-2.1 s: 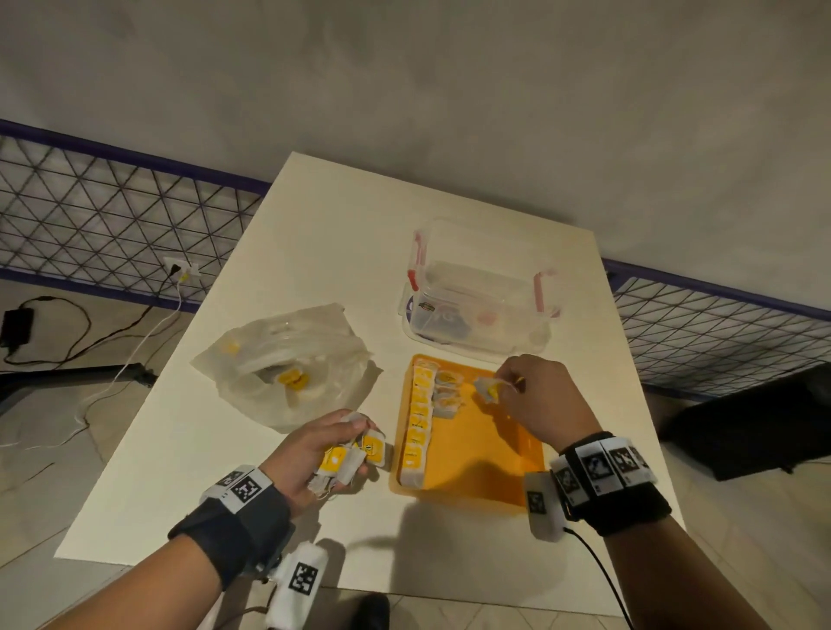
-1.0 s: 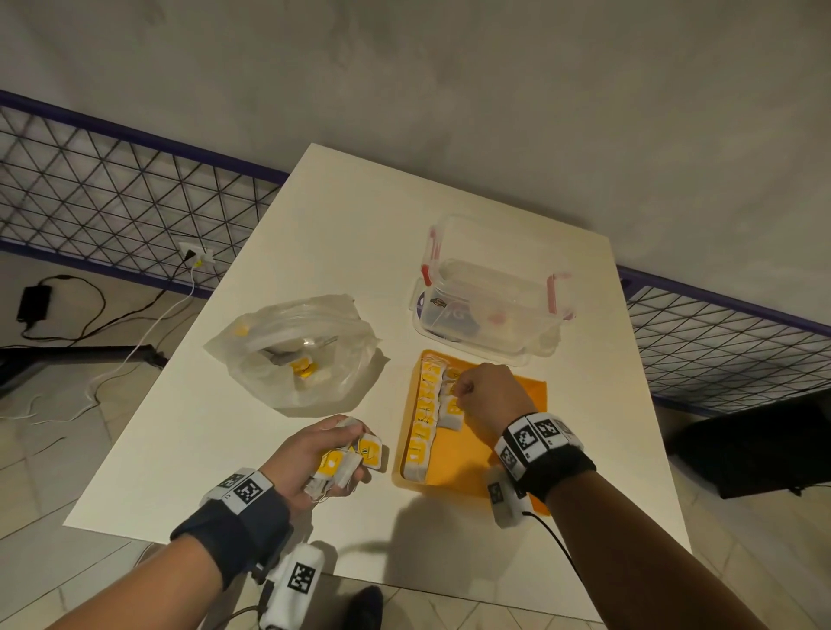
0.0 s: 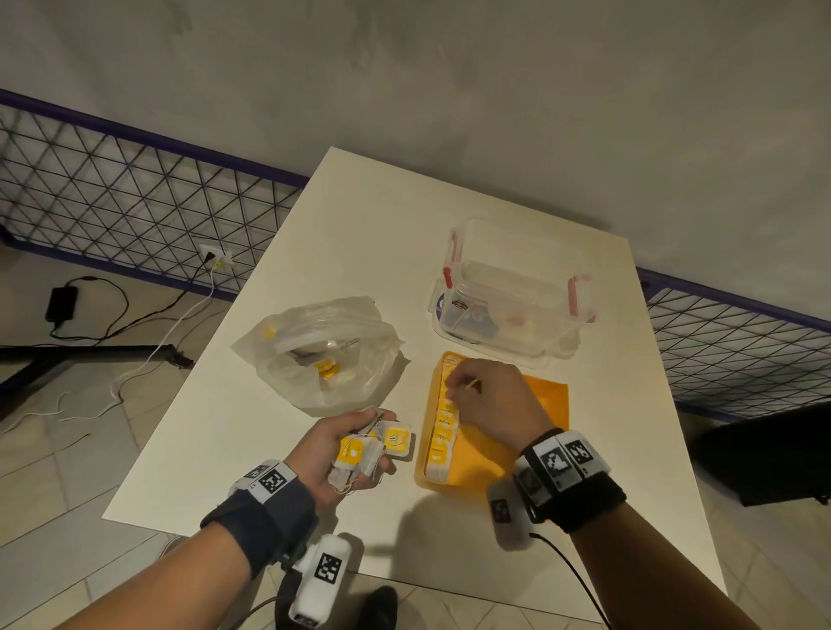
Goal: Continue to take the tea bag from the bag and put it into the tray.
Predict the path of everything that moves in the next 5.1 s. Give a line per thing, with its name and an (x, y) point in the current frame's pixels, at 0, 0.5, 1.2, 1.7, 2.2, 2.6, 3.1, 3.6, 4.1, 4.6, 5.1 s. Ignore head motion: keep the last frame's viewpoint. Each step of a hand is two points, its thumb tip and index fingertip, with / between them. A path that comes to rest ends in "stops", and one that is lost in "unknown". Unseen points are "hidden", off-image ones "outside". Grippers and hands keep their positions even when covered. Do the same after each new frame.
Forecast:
bunch of yellow-tagged tea bags: (356, 456) (359, 440) (361, 445) (352, 448) (348, 452) (348, 452) (347, 454) (344, 455) (348, 450) (347, 458) (353, 452)
yellow-tagged tea bag: (397, 440) (396, 412) (391, 403) (432, 376) (463, 375) (479, 431) (471, 416) (469, 411) stops
yellow-tagged tea bag: hidden hidden hidden hidden hidden hidden hidden hidden hidden (355, 449) (379, 408)
left hand: (383, 414)/(396, 419) (368, 397)/(393, 394) (390, 415)/(390, 409) (377, 423)/(382, 406) (375, 430)/(380, 414) (375, 431)/(380, 415) (374, 432)/(379, 415) (369, 429)/(378, 418) (354, 399)/(385, 414) (356, 399)/(386, 413) (348, 402)/(386, 420)
right hand: (454, 389)/(448, 388) (403, 417)/(407, 410) (402, 396)/(402, 389) (442, 373)/(446, 374) (475, 372)/(474, 370) (501, 423)/(493, 426) (490, 409)/(486, 412) (488, 402)/(493, 401) (369, 433)/(358, 421) (357, 443)/(338, 435) (398, 398)/(401, 390)

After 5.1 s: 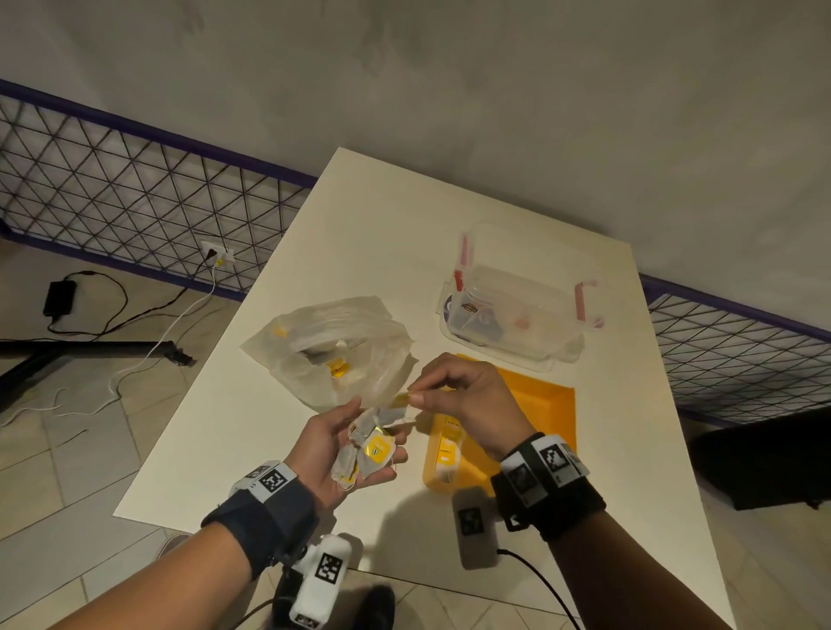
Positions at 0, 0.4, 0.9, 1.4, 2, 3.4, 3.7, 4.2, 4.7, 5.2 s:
yellow-tagged tea bag: (393, 409) (450, 389) (493, 435) (480, 422) (479, 420) hidden hidden (478, 423) (478, 423) hidden
yellow-tagged tea bag: (378, 449) (379, 450) (380, 454) (379, 455) (381, 452) (401, 433) (409, 420) (469, 377) (493, 449) (477, 436)
left hand: (360, 402)/(396, 421) (365, 403)/(394, 421) (368, 408)/(398, 426) (369, 411)/(397, 428) (369, 407)/(397, 424) (393, 438)/(395, 408) (388, 430)/(388, 407) (387, 437)/(389, 414) (384, 435)/(386, 413) (380, 429)/(384, 411)
right hand: (412, 400)/(415, 392) (463, 386)/(465, 383) (504, 428)/(505, 428) (495, 413)/(495, 413) (489, 407)/(493, 410) (416, 421)/(409, 413) (415, 409)/(418, 407) (481, 373)/(480, 370) (503, 438)/(503, 437) (487, 425)/(480, 421)

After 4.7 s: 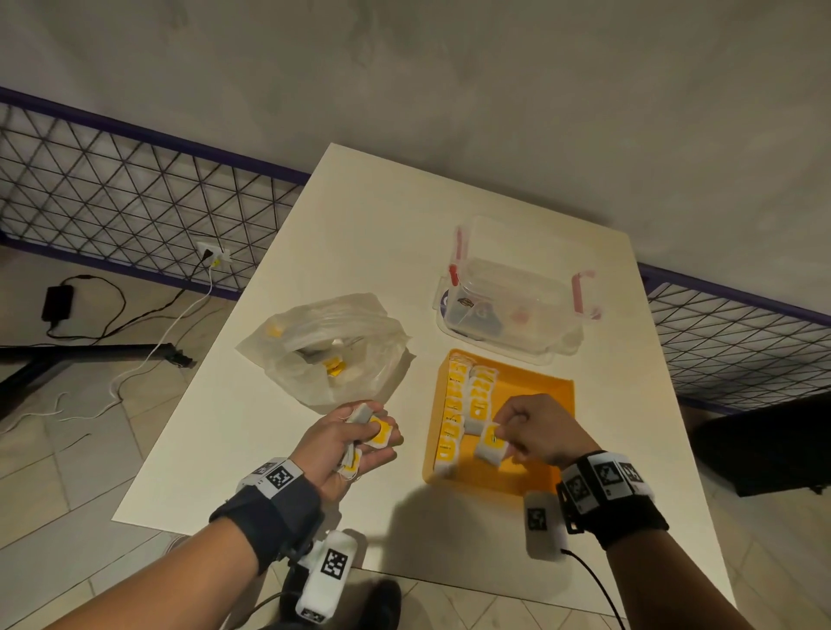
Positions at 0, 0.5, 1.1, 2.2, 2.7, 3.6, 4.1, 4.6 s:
bunch of yellow-tagged tea bags: (362, 440) (360, 439) (367, 444) (362, 461) (351, 464) (356, 451) (376, 448) (382, 446)
yellow-tagged tea bag: (492, 444) (476, 431) hidden hidden (475, 434) hidden hidden hidden
yellow-tagged tea bag: (379, 433) (378, 431) (388, 416) (415, 395) (481, 402) (476, 439) hidden hidden
yellow-tagged tea bag: hidden hidden hidden hidden hidden hidden (370, 461) (392, 425)
left hand: (382, 433)/(384, 410) (378, 427)/(382, 408) (384, 403)/(393, 400) (398, 419)/(399, 413) (379, 425)/(388, 419) (373, 417)/(388, 418) (385, 412)/(404, 403) (385, 398)/(416, 408)
right hand: (502, 433)/(502, 432) (486, 420)/(478, 416) (419, 403)/(437, 414) (418, 388)/(418, 389) (494, 395)/(493, 397) (481, 428)/(487, 428) (409, 412)/(405, 404) (399, 424)/(388, 412)

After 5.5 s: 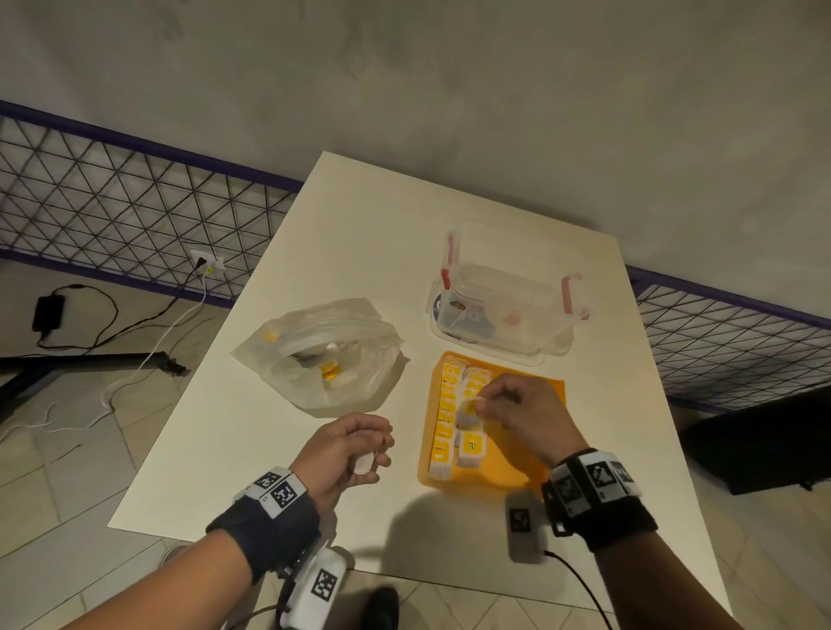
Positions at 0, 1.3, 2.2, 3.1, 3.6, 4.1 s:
yellow-tagged tea bag: (469, 413) (467, 455) hidden (467, 456) hidden hidden
yellow-tagged tea bag: (364, 461) (368, 455) (398, 428) (459, 408) (476, 464) (469, 467)
left hand: (382, 442)/(389, 427) (380, 434)/(391, 425) (401, 455)/(406, 428) (399, 438)/(400, 422) (378, 440)/(386, 434) (374, 441)/(380, 435)
right hand: (477, 405)/(480, 404) (487, 446)/(479, 446) (410, 421)/(407, 424) (464, 409)/(468, 411) (482, 450)/(484, 458) (478, 455)/(474, 459)

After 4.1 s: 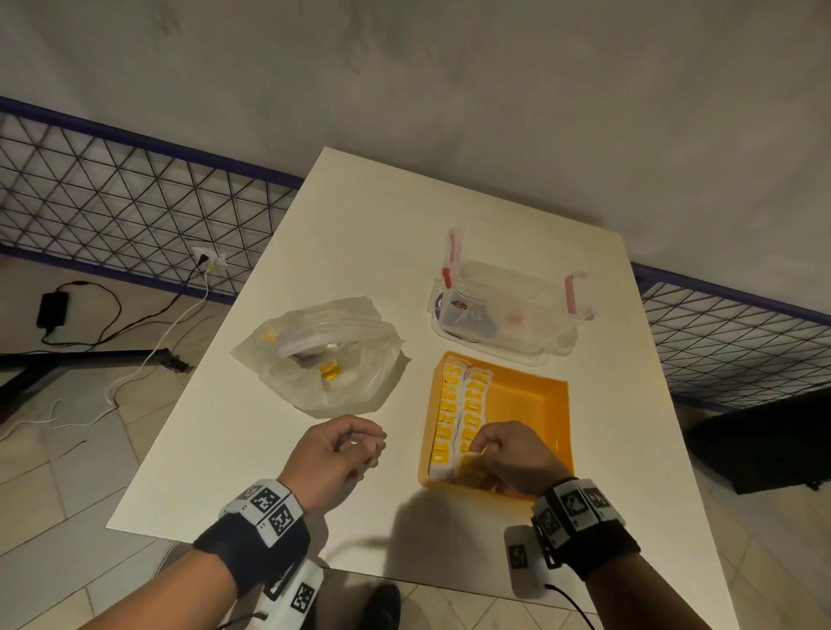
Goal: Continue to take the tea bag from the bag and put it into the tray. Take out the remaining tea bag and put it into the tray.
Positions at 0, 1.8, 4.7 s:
translucent plastic bag: (322, 355) (271, 383) (283, 344)
right hand: (479, 457)/(475, 460) (336, 365)/(328, 354) (318, 405)/(321, 351)

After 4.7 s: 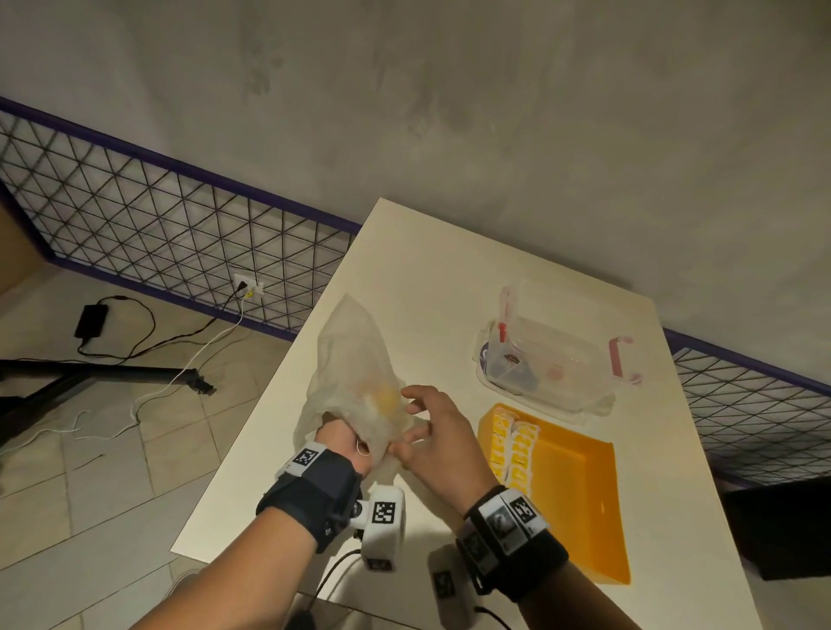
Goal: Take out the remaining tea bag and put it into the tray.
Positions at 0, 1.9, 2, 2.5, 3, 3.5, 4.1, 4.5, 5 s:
translucent plastic bag: (353, 383) (375, 410) (381, 398) (400, 345) (389, 374) (381, 368) stops
handful of tea bags with strings: (382, 401) hidden (388, 418) (366, 455) (331, 467) (415, 448) (450, 475) (441, 481) (440, 495)
yellow-tagged tea bag: hidden hidden hidden hidden hidden hidden (471, 446) (499, 429) (571, 429)
right hand: (386, 447)/(394, 395) (442, 361)/(435, 354) (448, 349)/(440, 341) (472, 294)/(464, 285) (444, 383)/(429, 376) (438, 428)/(459, 443) (486, 446)/(485, 445) (517, 425)/(518, 432) (592, 425)/(581, 425)

